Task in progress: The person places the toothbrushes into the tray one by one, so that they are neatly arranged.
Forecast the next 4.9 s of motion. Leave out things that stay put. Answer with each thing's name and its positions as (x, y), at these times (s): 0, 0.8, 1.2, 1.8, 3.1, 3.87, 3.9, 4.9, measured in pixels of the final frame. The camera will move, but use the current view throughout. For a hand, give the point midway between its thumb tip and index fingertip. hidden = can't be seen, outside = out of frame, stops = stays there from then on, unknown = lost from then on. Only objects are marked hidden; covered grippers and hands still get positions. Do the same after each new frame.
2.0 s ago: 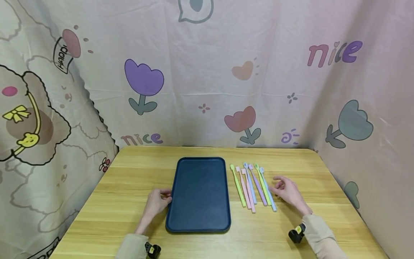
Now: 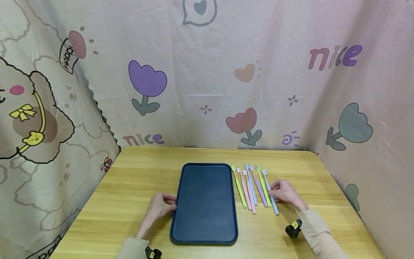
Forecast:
light blue toothbrush: (270, 192) (270, 189) (262, 188) (241, 188) (195, 194) (190, 195) stops
right hand: (268, 195) (267, 191) (259, 190) (237, 190) (189, 198) (185, 197) (184, 197) (181, 197)

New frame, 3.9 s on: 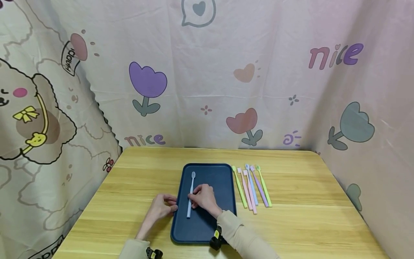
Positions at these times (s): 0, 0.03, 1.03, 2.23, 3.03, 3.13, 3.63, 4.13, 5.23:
right hand: (185, 197) (185, 197) (181, 197) (228, 190) (265, 186) (264, 187) (262, 188) (264, 191) (265, 194)

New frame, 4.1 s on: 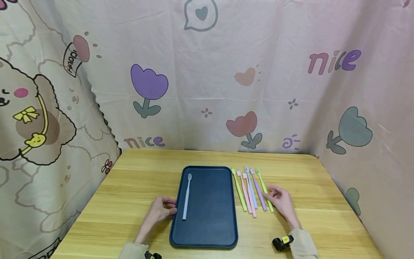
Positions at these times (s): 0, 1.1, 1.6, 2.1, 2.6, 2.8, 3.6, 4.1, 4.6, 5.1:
lime green toothbrush: (265, 191) (266, 191) (268, 189) (262, 185) (248, 183) (241, 184) (214, 191) (205, 193) (199, 195) (196, 197)
right hand: (263, 193) (265, 197) (266, 195) (260, 190) (243, 191) (236, 192) (209, 198) (199, 201) (193, 202) (190, 203)

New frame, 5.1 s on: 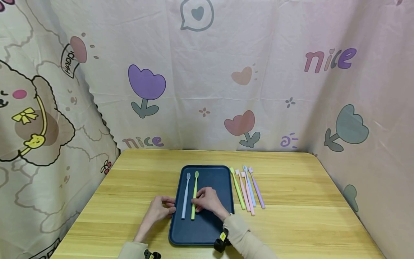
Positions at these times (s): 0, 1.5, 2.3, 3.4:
right hand: (188, 202) (187, 199) (194, 198) (257, 193)

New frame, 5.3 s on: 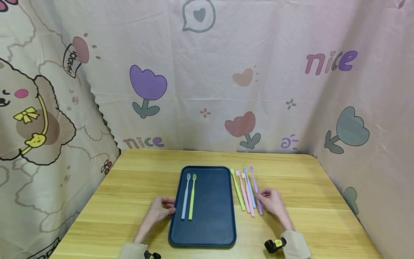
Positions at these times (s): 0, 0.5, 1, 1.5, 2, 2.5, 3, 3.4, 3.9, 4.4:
purple toothbrush: (257, 191) (243, 193) (227, 193) (213, 194) (205, 195) (200, 196) (199, 198) stops
right hand: (254, 198) (238, 198) (223, 200) (208, 200) (200, 202) (194, 202) (194, 204) (194, 202) stops

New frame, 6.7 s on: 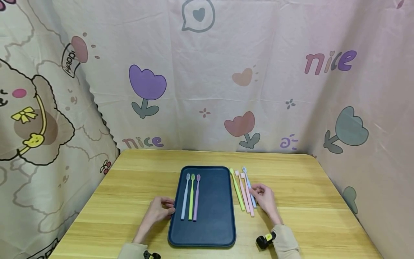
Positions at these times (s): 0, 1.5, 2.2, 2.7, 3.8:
right hand: (248, 191) (248, 194) (250, 194) (251, 193) (239, 192)

